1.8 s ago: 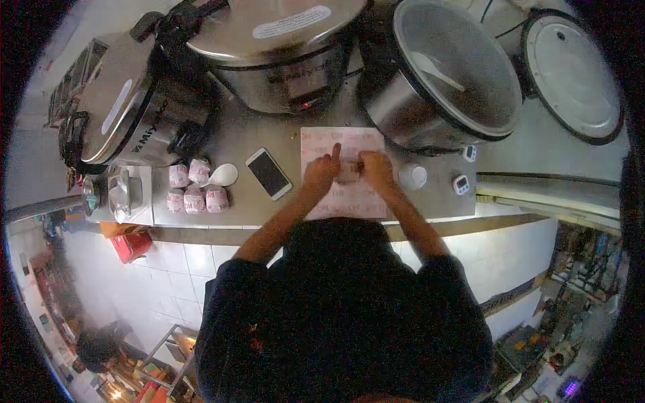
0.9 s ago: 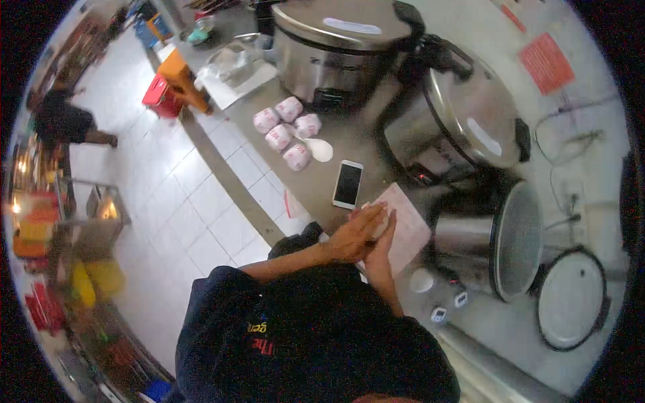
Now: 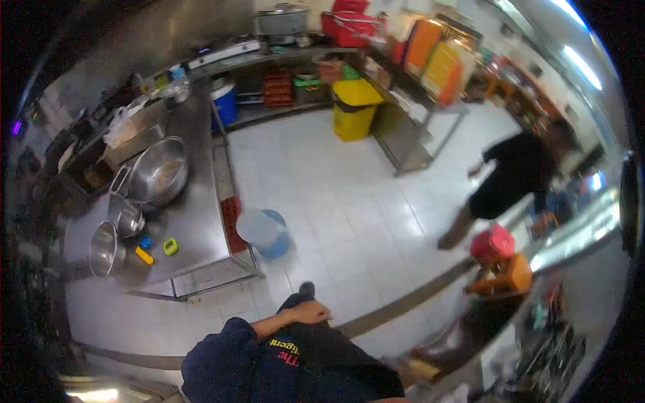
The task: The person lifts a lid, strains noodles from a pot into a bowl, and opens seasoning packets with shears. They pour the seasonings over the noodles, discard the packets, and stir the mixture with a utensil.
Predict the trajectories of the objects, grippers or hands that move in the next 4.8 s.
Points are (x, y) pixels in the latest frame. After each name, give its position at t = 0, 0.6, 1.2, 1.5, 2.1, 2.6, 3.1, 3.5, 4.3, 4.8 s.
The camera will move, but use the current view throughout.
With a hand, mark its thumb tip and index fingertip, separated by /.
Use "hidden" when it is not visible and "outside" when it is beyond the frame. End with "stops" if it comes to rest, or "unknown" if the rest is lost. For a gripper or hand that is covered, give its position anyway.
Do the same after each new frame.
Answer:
small steel bowl: (302, 41) (302, 41) (302, 41) (302, 41) (279, 41) (203, 67) (210, 65) stops
wire mesh strainer: hidden hidden hidden hidden (204, 44) (204, 44) (202, 38) (206, 31) (204, 41) (212, 42)
left hand: (330, 318)/(324, 317) (332, 148)/(327, 145) (258, 93)/(254, 98) (247, 60)/(246, 59) (218, 53)/(218, 55) (198, 70)/(196, 73) (201, 69)/(199, 70) (202, 65)/(201, 68) stops
right hand: (484, 329)/(488, 332) (468, 148)/(471, 152) (307, 47)/(307, 49) (307, 34)/(307, 41) (284, 38)/(288, 39) (216, 41)/(217, 39) (216, 28)/(214, 29) (210, 24)/(209, 24) (212, 31)/(213, 34) (223, 24)/(224, 25)

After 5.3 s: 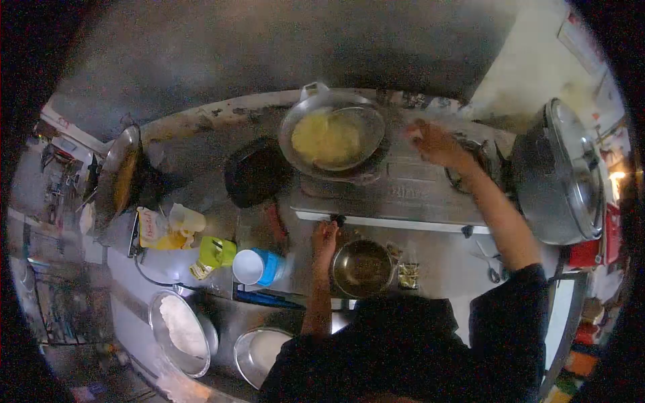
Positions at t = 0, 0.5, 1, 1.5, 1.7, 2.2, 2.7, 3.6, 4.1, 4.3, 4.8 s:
small steel bowl: (362, 268) (362, 268) (362, 268) (362, 268) (362, 268) (362, 268) (368, 250) (335, 289) (291, 252) (281, 220) (274, 195)
wire mesh strainer: (350, 136) (349, 136) (362, 113) (345, 138) (343, 136) (348, 121) (331, 142) (335, 114) (364, 90) (367, 68) (364, 71)
yellow noodles: (324, 139) (327, 132) (333, 140) (327, 140) (330, 135) (324, 116) (323, 134) (328, 111) (340, 93) (337, 69) (328, 71)
left hand: (329, 223)/(331, 228) (336, 236)/(336, 240) (342, 224)/(333, 224) (339, 225)/(332, 220) (340, 227)/(333, 222) (323, 260)/(322, 258) (358, 263)/(354, 260) (341, 306)/(331, 302) (287, 285)/(284, 293) (278, 255)/(273, 264) (269, 229)/(264, 236)
right hand: (417, 135)/(413, 128) (421, 153)/(424, 149) (419, 145)/(420, 123) (410, 167)/(408, 165) (412, 167)/(406, 164) (438, 158)/(430, 157) (275, 243)/(266, 241) (295, 204)/(284, 198) (463, 125)/(452, 122) (478, 112)/(463, 109) (477, 115)/(463, 111)

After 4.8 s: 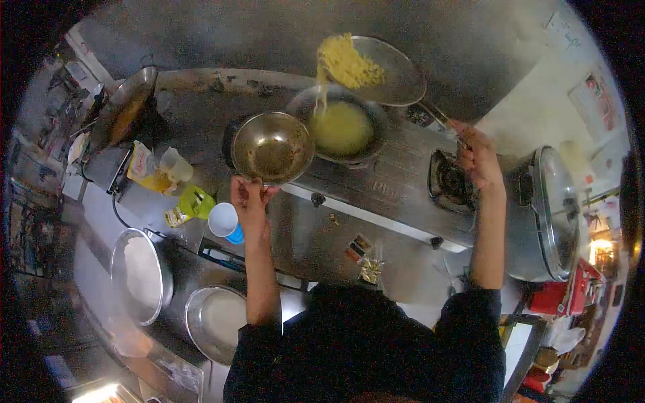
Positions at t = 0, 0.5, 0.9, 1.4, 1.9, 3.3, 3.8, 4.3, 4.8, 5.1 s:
small steel bowl: (272, 148) (285, 140) (327, 121) (338, 135) (326, 142) (299, 195) (300, 182) (289, 182) (285, 178) (288, 185)
wire mesh strainer: (379, 71) (386, 66) (388, 52) (352, 84) (380, 66) (335, 125) (348, 116) (298, 144) (313, 113) (363, 85)
yellow noodles: (349, 62) (358, 59) (347, 49) (337, 142) (327, 150) (299, 197) (300, 184) (291, 183) (287, 181) (291, 189)
left hand: (257, 180)/(251, 185) (270, 166)/(263, 169) (304, 142)/(297, 146) (312, 162)/(305, 162) (307, 167)/(297, 168) (286, 225)/(276, 228) (284, 207)/(277, 210) (276, 205)/(270, 210) (271, 206)/(265, 210) (276, 212)/(269, 217)
right hand: (466, 129)/(455, 124) (481, 123)/(471, 118) (512, 99)/(502, 91) (508, 136)/(484, 107) (492, 117)/(488, 105) (407, 156)/(402, 150) (422, 151)/(417, 143) (409, 174)/(393, 162) (430, 162)/(416, 154) (430, 136)/(422, 122)

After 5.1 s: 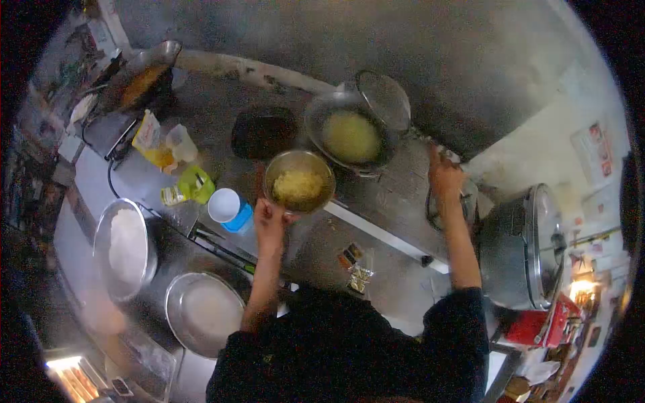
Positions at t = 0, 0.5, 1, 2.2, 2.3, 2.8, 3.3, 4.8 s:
small steel bowl: (298, 181) (307, 185) (307, 179) (311, 237) stops
wire mesh strainer: (383, 100) (357, 127) (350, 128) (354, 134) stops
yellow noodles: (298, 186) (305, 190) (306, 184) (310, 240) stops
silver foil seasoning packet: (359, 278) (359, 278) (359, 278) (359, 278) (359, 278) (355, 270) (430, 290) outside
clear plastic wrapper strip: hidden hidden hidden hidden hidden hidden (389, 293) (444, 377)
left hand: (282, 206)/(274, 210) (289, 206)/(281, 209) (291, 201)/(283, 201) (293, 258)/(289, 262) (293, 260)/(292, 263) (356, 300)/(351, 289) (385, 289)/(388, 281) (440, 378)/(441, 375)
right hand: (439, 158)/(435, 143) (416, 163)/(415, 162) (410, 170)/(410, 165) (410, 186)/(406, 183) (424, 206)/(431, 195) (357, 278)/(363, 268) (434, 289)/(432, 287) outside

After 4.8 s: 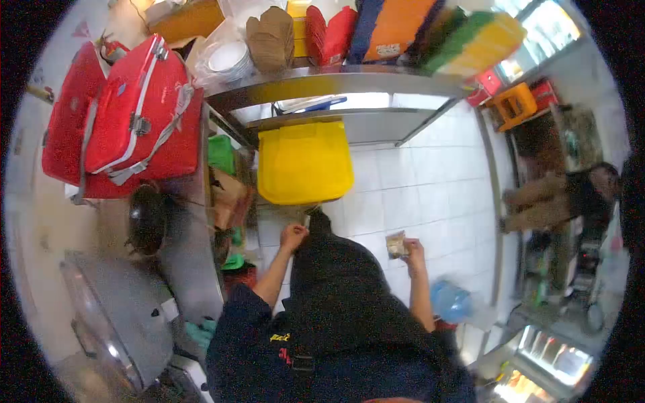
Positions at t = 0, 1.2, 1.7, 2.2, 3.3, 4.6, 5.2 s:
orange and black sauce sachet: outside outside outside outside (236, 400) (289, 292) (346, 243)
silver foil seasoning packet: (397, 245) (306, 366) outside outside outside stops
black-handled scissors: (221, 360) (221, 360) hidden hidden (216, 351) (374, 345) (446, 283)
left hand: (309, 231)/(304, 230) (300, 373)/(296, 372) outside outside outside (294, 346)/(276, 312) (369, 306)/(350, 260)
right hand: (406, 241)/(405, 241) (280, 347)/(277, 344) outside outside (220, 349)/(211, 350) (390, 378)/(391, 335) (448, 334)/(460, 275)

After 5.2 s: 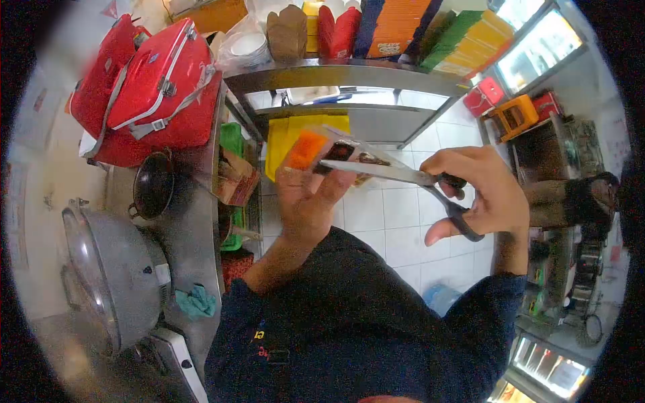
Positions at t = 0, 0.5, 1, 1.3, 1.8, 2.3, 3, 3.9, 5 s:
orange and black sauce sachet: (333, 156) (329, 111) (273, 109) (245, 111) (243, 113) (212, 141) outside outside outside
black-handled scissors: (421, 179) (417, 146) (372, 122) (321, 113) (276, 104) (326, 143) (252, 312) (211, 391) outside
left hand: (347, 177)/(330, 133) (353, 155)/(341, 120) (326, 141)/(315, 109) (308, 140)/(301, 106) (275, 136)/(284, 127) (227, 155)/(240, 160) outside outside outside
right hand: (433, 247)/(435, 177) (435, 218)/(437, 153) (406, 201)/(409, 135) (374, 186)/(372, 122) (317, 148)/(313, 111) (337, 164)/(349, 150) (272, 299)/(256, 288) (219, 377)/(211, 373) outside

